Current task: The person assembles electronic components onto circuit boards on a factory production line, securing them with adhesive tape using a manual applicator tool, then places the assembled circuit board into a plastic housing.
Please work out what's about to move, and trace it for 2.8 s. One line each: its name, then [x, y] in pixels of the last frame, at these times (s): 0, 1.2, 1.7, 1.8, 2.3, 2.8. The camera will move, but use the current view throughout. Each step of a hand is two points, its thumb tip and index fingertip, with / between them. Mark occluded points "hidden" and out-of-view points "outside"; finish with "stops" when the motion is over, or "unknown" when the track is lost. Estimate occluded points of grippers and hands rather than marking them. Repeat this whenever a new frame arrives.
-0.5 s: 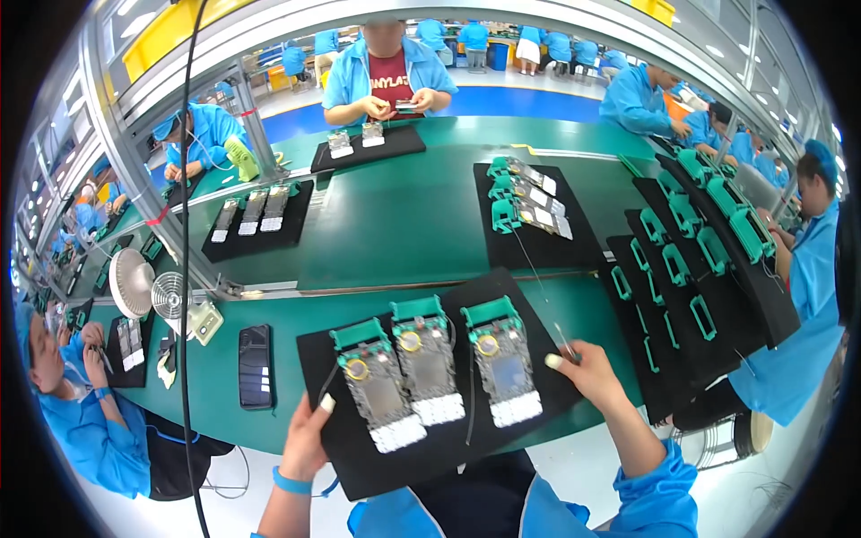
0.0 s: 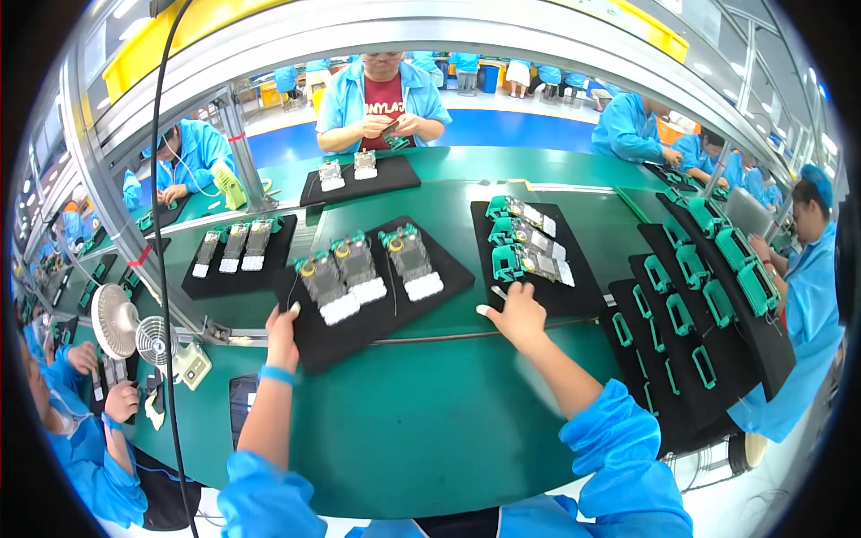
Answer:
black foam tray with three circuit boards: [370, 289] [364, 263] stops
black foam tray with three circuit boards: [535, 258] [486, 401] [484, 421] stops
circuit board with white keypad: [538, 266] [466, 417] [452, 440] [450, 443] [447, 454] [451, 459]
green plastic housing piece: [506, 264] [439, 371] [435, 386] [433, 389] [425, 402] [401, 421]
thin metal hand tool: [499, 292] [585, 337] hidden hidden hidden hidden
left hand: [293, 309]/[284, 298] [416, 429]/[422, 408] [427, 439]/[419, 423] [432, 442]/[428, 427] [420, 454]/[418, 432] [424, 457]/[424, 435]
right hand: [479, 308]/[509, 296] [582, 347]/[584, 345] [500, 440]/[488, 423] [485, 440]/[476, 420] [468, 431]/[460, 424] [469, 434]/[454, 436]

